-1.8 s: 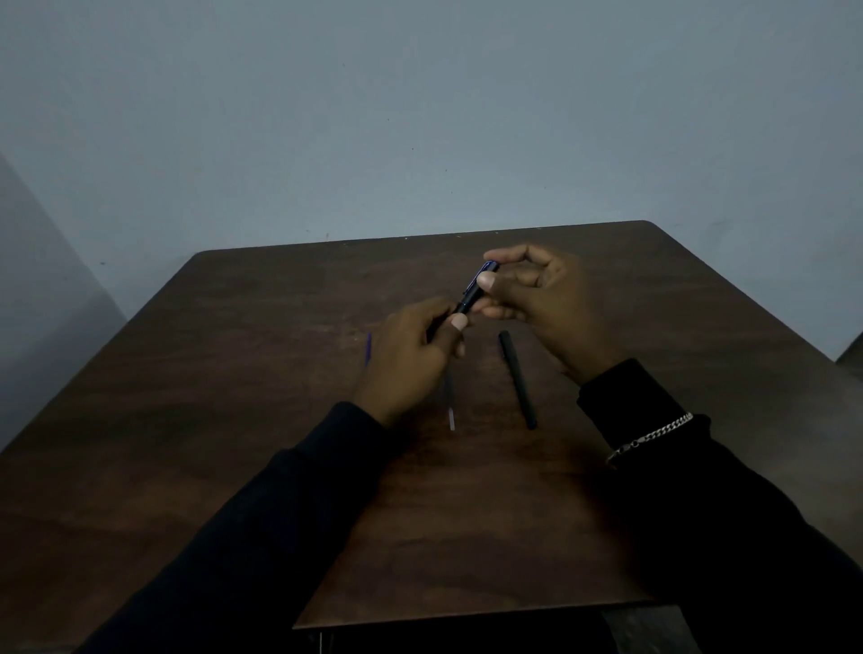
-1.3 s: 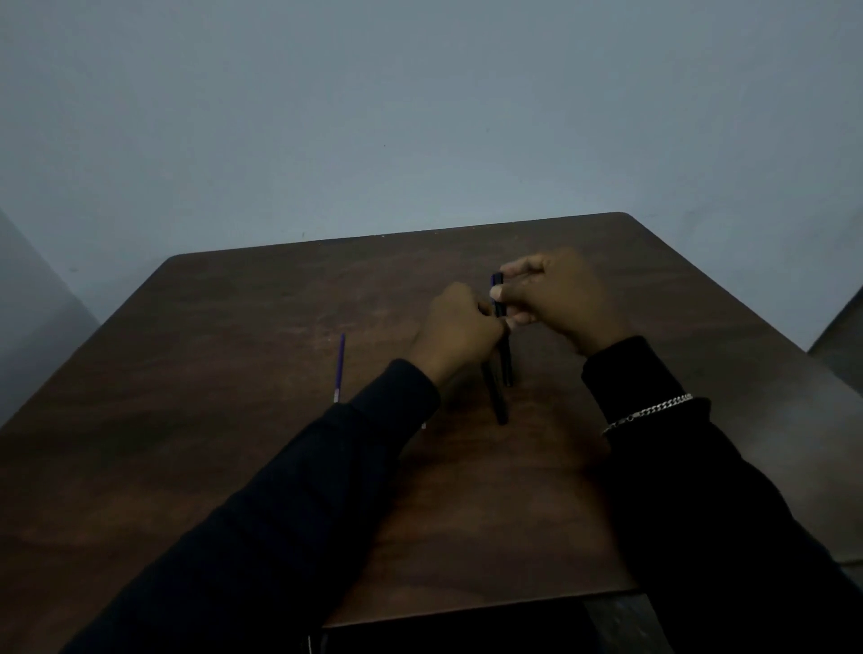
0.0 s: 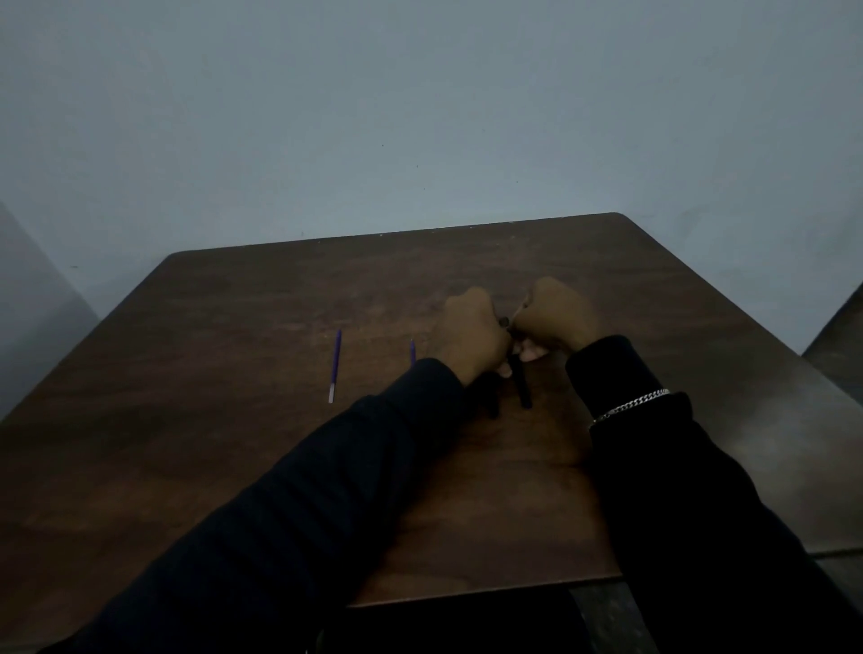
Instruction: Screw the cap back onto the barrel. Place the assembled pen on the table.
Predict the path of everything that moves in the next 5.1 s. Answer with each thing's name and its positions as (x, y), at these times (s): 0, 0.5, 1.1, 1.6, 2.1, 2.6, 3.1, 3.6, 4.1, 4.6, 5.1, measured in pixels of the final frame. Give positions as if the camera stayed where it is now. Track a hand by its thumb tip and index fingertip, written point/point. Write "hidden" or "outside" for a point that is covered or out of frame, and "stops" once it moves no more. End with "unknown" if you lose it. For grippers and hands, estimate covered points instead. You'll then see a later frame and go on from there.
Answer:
black capped pen: (520, 373) (505, 387) stops
black pen barrel: (492, 401) (492, 401) (461, 376) (380, 336) (328, 322) (299, 322) (286, 324) (262, 326) (264, 326) (280, 328) (306, 338)
black pen cap with blue clip: (473, 339) (473, 339) (465, 331) (406, 271) (419, 287) (416, 288) (465, 272) (459, 346) (459, 344) (460, 348) (453, 349)
black and blue pen tip section: hidden hidden hidden hidden hidden hidden (383, 292) (380, 290) (380, 288) (385, 290) (407, 312)
left hand: (510, 341)/(497, 338) (448, 305)/(449, 325) (447, 334)/(453, 336) (412, 291)/(409, 311) (415, 314)/(406, 322) (404, 304)/(422, 306) (377, 292)/(401, 322) (380, 291)/(403, 320) (378, 288)/(402, 318) (373, 291)/(406, 326) (397, 318)/(412, 326)
right hand: (521, 330)/(520, 343) (489, 310)/(503, 316) (475, 352)/(473, 342) (424, 316)/(420, 292) (414, 294)/(406, 293) (411, 295)/(402, 288) (465, 265)/(458, 267) (452, 334)/(459, 333) (457, 328)/(469, 337) (451, 326)/(468, 338) (400, 287)/(426, 326)

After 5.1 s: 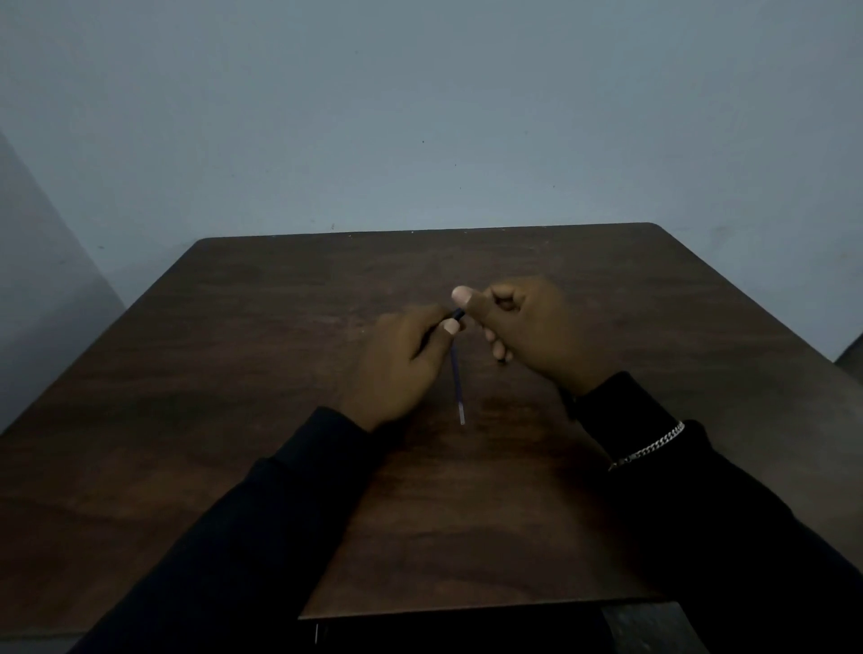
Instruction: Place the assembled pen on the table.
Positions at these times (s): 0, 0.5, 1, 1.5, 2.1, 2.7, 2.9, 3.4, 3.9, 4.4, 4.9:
black and blue pen tip section: (461, 312) (466, 311) (473, 307) (469, 311) (474, 306) (474, 304) (475, 303) (478, 305) (470, 310) (469, 307) (476, 301)
left hand: (451, 317)/(463, 326) (454, 319)/(449, 338) (449, 319)/(442, 348) (451, 319)/(445, 348) (450, 319)/(442, 347) (448, 319)/(444, 343) (450, 320)/(449, 343) (450, 319)/(448, 346) (450, 318)/(445, 345) (452, 316)/(462, 323) (454, 318)/(462, 317)
right hand: (459, 286)/(478, 327) (466, 282)/(485, 327) (471, 306)/(469, 314) (466, 292)/(471, 304) (467, 300)/(471, 313) (473, 308)/(467, 304) (473, 311)/(463, 292) (477, 316)/(469, 309) (472, 298)/(474, 311) (470, 290)/(477, 307) (468, 299)/(471, 304)

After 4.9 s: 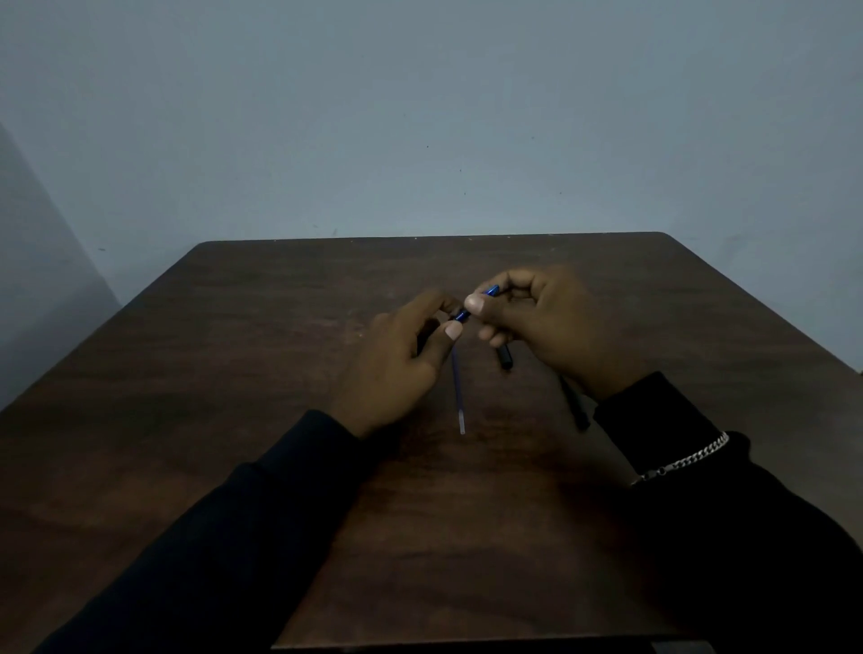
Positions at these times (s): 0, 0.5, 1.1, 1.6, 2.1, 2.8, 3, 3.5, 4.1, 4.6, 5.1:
black pen barrel: (427, 334) (420, 331) (414, 325) (415, 324) (414, 324) (419, 323) (428, 327) (355, 294) (323, 280) (327, 280) (334, 284)
black and blue pen tip section: (479, 302) (510, 266) (523, 332) (518, 346) (518, 354) stops
blue ink refill: hidden (468, 297) (454, 294) (457, 293) (454, 294) (446, 289) (457, 296) (462, 279) (368, 377) (355, 375) (359, 391)
left hand: (455, 320)/(463, 319) (445, 310)/(453, 327) (437, 306)/(441, 326) (438, 307)/(442, 326) (437, 306)/(441, 327) (439, 308)/(442, 324) (448, 317)/(453, 329) (376, 276)/(395, 298) (336, 263)/(359, 281) (338, 266)/(360, 283) (347, 270)/(373, 289)
right hand: (470, 300)/(474, 306) (510, 266)/(504, 252) (512, 331)/(523, 311) (514, 339)/(528, 346) (527, 332)/(534, 347) (468, 296)/(466, 297) (464, 309)/(462, 306) (506, 256)/(497, 259) (393, 331)/(398, 332) (391, 332)/(393, 322) (413, 314)/(421, 324)

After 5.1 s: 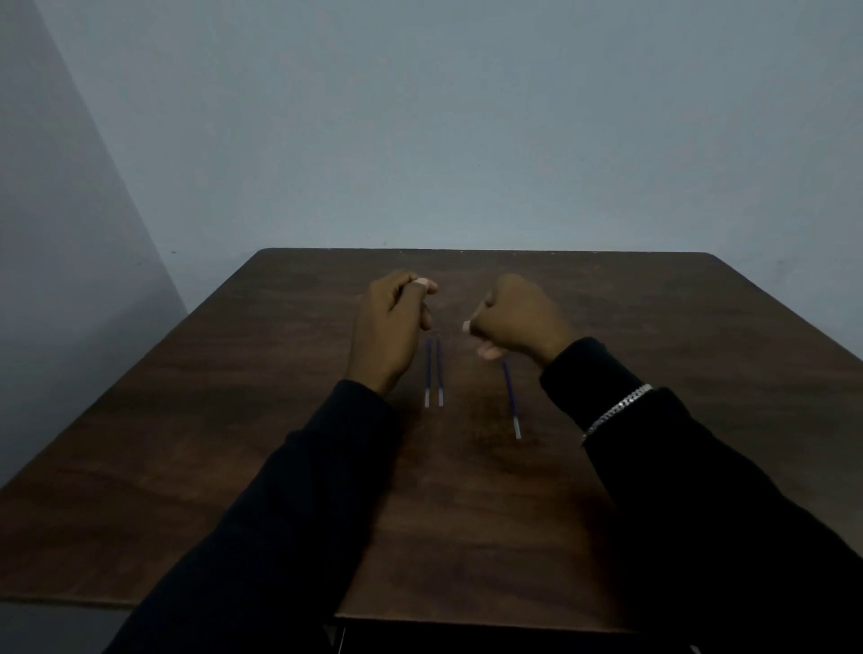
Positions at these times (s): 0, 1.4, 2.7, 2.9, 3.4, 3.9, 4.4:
black pen barrel: (401, 293) (447, 298) (463, 323) (464, 324) stops
blue ink refill: (511, 395) (517, 337) (525, 289) (523, 298) (527, 304) (525, 298) (532, 299)
left hand: (414, 281)/(435, 299) (443, 297)/(466, 312) (484, 312)/(496, 325) (486, 315)/(491, 332) (490, 315)/(495, 337) (483, 315)/(493, 332) (490, 316)/(500, 340)
right hand: (469, 324)/(476, 334) (507, 328)/(507, 341) (497, 300)/(494, 300) (509, 283)/(505, 280) (511, 294)/(507, 287) (570, 336)/(581, 340) (571, 348)/(577, 352)

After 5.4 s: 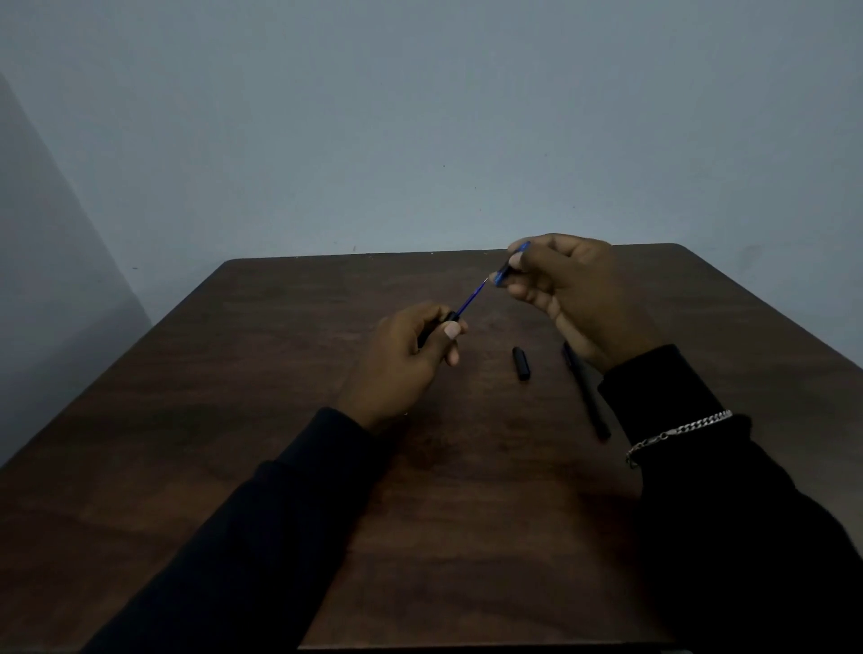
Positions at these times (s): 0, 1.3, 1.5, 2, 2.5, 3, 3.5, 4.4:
black pen cap with blue clip: (520, 363) (520, 363) (520, 363) (520, 363) (520, 363) (520, 363) (520, 363) (500, 287)
black and blue pen tip section: (511, 264) (470, 323) (477, 314) (469, 318) (478, 310) (476, 314) (465, 307) (457, 298)
left hand: (452, 319)/(462, 342) (452, 334)/(455, 350) (454, 330)/(457, 344) (449, 329)/(454, 344) (451, 331)/(458, 345) (454, 330)/(460, 341) (448, 322)/(443, 341) (441, 318)/(443, 338)
right hand: (515, 259)/(510, 261) (469, 298)/(491, 335) (474, 267)/(485, 322) (463, 294)/(472, 310) (463, 304)/(468, 303) (460, 300)/(476, 319) (490, 257)/(497, 301) (500, 282)/(500, 271)

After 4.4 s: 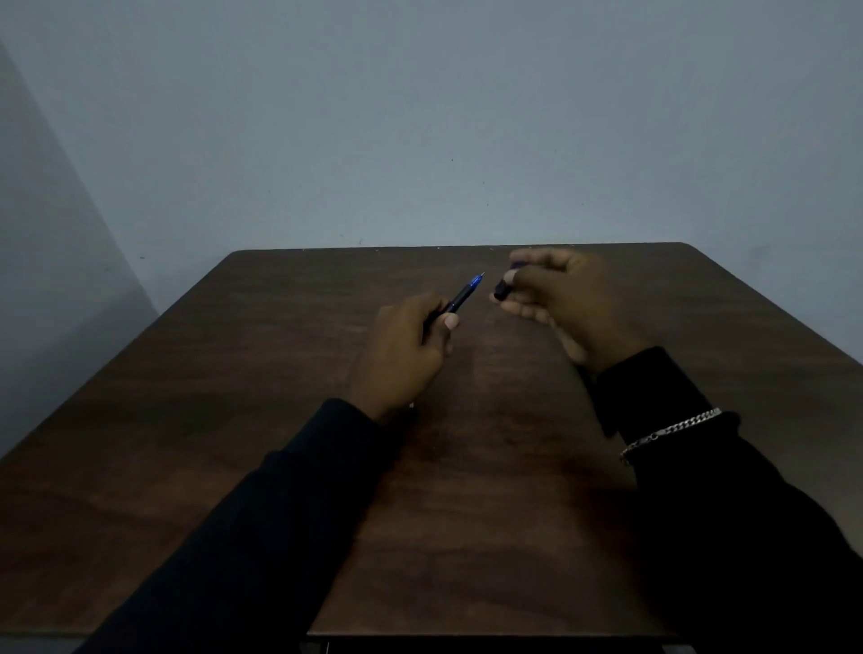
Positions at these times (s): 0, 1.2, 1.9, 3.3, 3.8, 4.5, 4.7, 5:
black pen barrel: (434, 321) (442, 322) (476, 355) (578, 392) (567, 377) stops
black pen cap with blue clip: (508, 282) (475, 289) (494, 299) (557, 351) stops
blue ink refill: hidden hidden hidden hidden hidden (401, 388) (407, 387) (457, 383)
blue ink refill: (411, 405) (411, 405) (411, 405) (411, 405) (411, 405) (407, 381) (420, 381) (491, 375)
left hand: (449, 312)/(450, 332) (453, 318)/(460, 336) (484, 340)/(482, 356) (547, 365)/(550, 381) (511, 354)/(517, 360) (393, 351)/(383, 358) (397, 345)/(386, 350) (450, 362)/(443, 373)
right hand: (509, 277)/(509, 265) (479, 285)/(483, 274) (497, 293)/(494, 280) (555, 342)/(578, 347) (548, 321)/(553, 324) (413, 346)/(421, 363) (415, 351)/(424, 350) (463, 344)/(485, 368)

